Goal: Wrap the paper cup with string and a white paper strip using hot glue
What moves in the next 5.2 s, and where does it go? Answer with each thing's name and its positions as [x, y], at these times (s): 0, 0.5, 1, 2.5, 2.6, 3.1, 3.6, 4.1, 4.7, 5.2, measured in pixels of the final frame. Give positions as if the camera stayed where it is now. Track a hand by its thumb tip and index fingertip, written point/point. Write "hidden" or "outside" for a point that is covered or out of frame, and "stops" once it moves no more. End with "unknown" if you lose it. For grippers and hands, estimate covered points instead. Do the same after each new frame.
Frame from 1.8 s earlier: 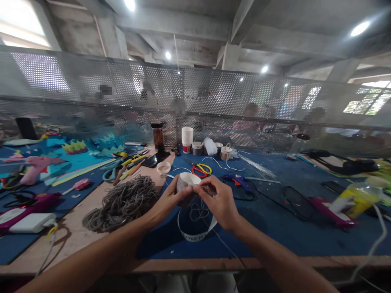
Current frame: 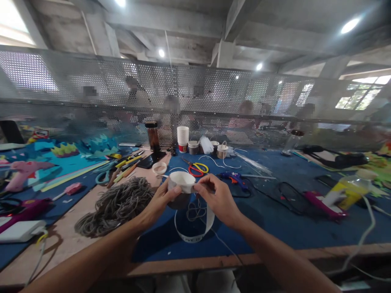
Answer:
white printed paper strip: [194, 238] [194, 238] [194, 238] [194, 228] stops
right hand: [195, 186]/[198, 188] [195, 186]/[198, 187] [196, 186]/[198, 186] [196, 190]/[194, 188] [195, 190]/[195, 189] [195, 192]/[191, 189] [198, 191]/[192, 188] [196, 192]/[189, 188] [193, 194]/[188, 189] [190, 194]/[187, 190]

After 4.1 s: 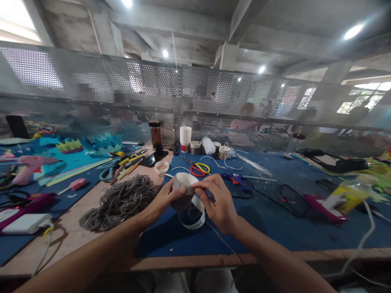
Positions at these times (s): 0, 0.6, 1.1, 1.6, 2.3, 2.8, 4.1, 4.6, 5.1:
left hand: [187, 187]/[189, 183] [190, 187]/[190, 184] [190, 186]/[189, 184] [195, 199]/[191, 184] [195, 200]/[190, 183] [194, 201]/[189, 184] [195, 202]/[191, 186] [193, 198]/[190, 184] [193, 198]/[190, 185]

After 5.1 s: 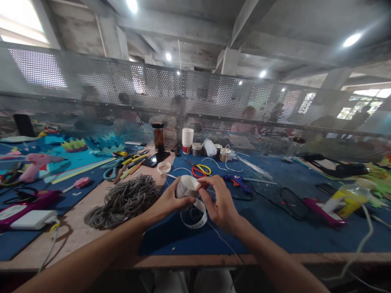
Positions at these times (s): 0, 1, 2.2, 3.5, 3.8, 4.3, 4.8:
left hand: [196, 198]/[192, 185] [196, 197]/[193, 186] [186, 184]/[196, 190] [182, 187]/[194, 185] [185, 187]/[195, 186] [189, 194]/[195, 188] [188, 192]/[195, 189]
right hand: [203, 191]/[198, 183] [210, 186]/[203, 180] [204, 194]/[195, 186] [210, 186]/[213, 174] [203, 195]/[202, 186] [209, 184]/[203, 177] [202, 196]/[197, 188]

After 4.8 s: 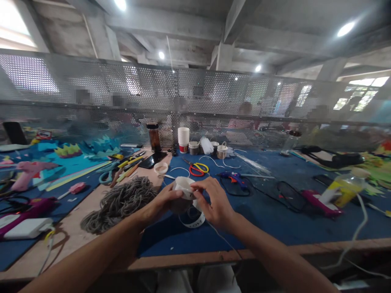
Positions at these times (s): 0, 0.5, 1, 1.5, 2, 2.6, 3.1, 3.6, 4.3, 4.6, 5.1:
string-wrapped paper cup: [183, 193] [182, 191] [184, 190] [186, 184] [189, 187] [188, 187] [189, 189] [189, 188] [184, 183] stops
left hand: [183, 191]/[190, 188] [178, 188]/[190, 183] [182, 186]/[191, 181] [192, 194]/[191, 177] [195, 202]/[192, 175] [195, 201]/[190, 176] [196, 205]/[193, 180] [195, 201]/[192, 178] [189, 193]/[189, 176] stops
right hand: [197, 195]/[191, 187] [204, 183]/[204, 171] [195, 187]/[202, 173] [209, 178]/[209, 169] [212, 177]/[208, 178] [200, 202]/[195, 195] [197, 203]/[194, 197] [210, 183]/[203, 180] [235, 177]/[234, 173] [238, 180]/[240, 177] [232, 178]/[238, 183]

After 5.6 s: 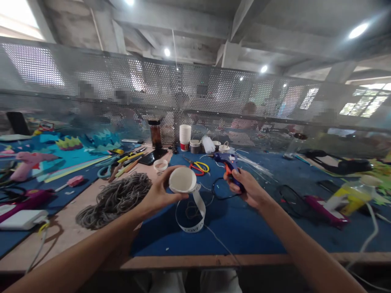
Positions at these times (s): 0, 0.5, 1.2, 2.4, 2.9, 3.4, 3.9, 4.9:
string-wrapped paper cup: [182, 181] [179, 176] [181, 178] [175, 173] [175, 173] [176, 174] stops
white printed paper strip: [193, 229] [193, 224] [194, 222] [194, 216] stops
blue hot glue gun: hidden [219, 162] [223, 165] [220, 175] [218, 176] [218, 177] [219, 175] [226, 173]
left hand: [189, 195]/[183, 168] [188, 188]/[179, 165] [189, 190]/[180, 166] [185, 183]/[173, 161] [184, 183]/[173, 161] [184, 184]/[174, 161] stops
right hand: [232, 170]/[227, 175] [218, 183]/[224, 192] [215, 183]/[213, 185] [211, 192]/[214, 192] [210, 194]/[215, 194] [210, 193]/[214, 195] [211, 192]/[217, 194] [213, 188]/[215, 188]

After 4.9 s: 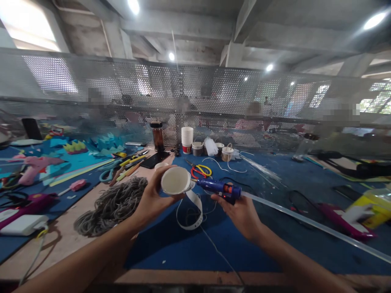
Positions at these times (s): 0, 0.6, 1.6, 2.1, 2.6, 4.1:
string-wrapped paper cup: [175, 181] [178, 184] [176, 181] [174, 179] [174, 180] [179, 189]
blue hot glue gun: [220, 189] [222, 187] [221, 188] [218, 191] [218, 190] [231, 184]
left hand: [184, 193]/[175, 167] [186, 196]/[178, 171] [184, 193]/[175, 169] [184, 190]/[173, 166] [183, 190]/[174, 167] [181, 190]/[186, 177]
right hand: [213, 196]/[217, 196] [215, 194]/[219, 194] [214, 194]/[218, 196] [212, 198]/[216, 198] [212, 198]/[216, 197] [229, 180]/[231, 180]

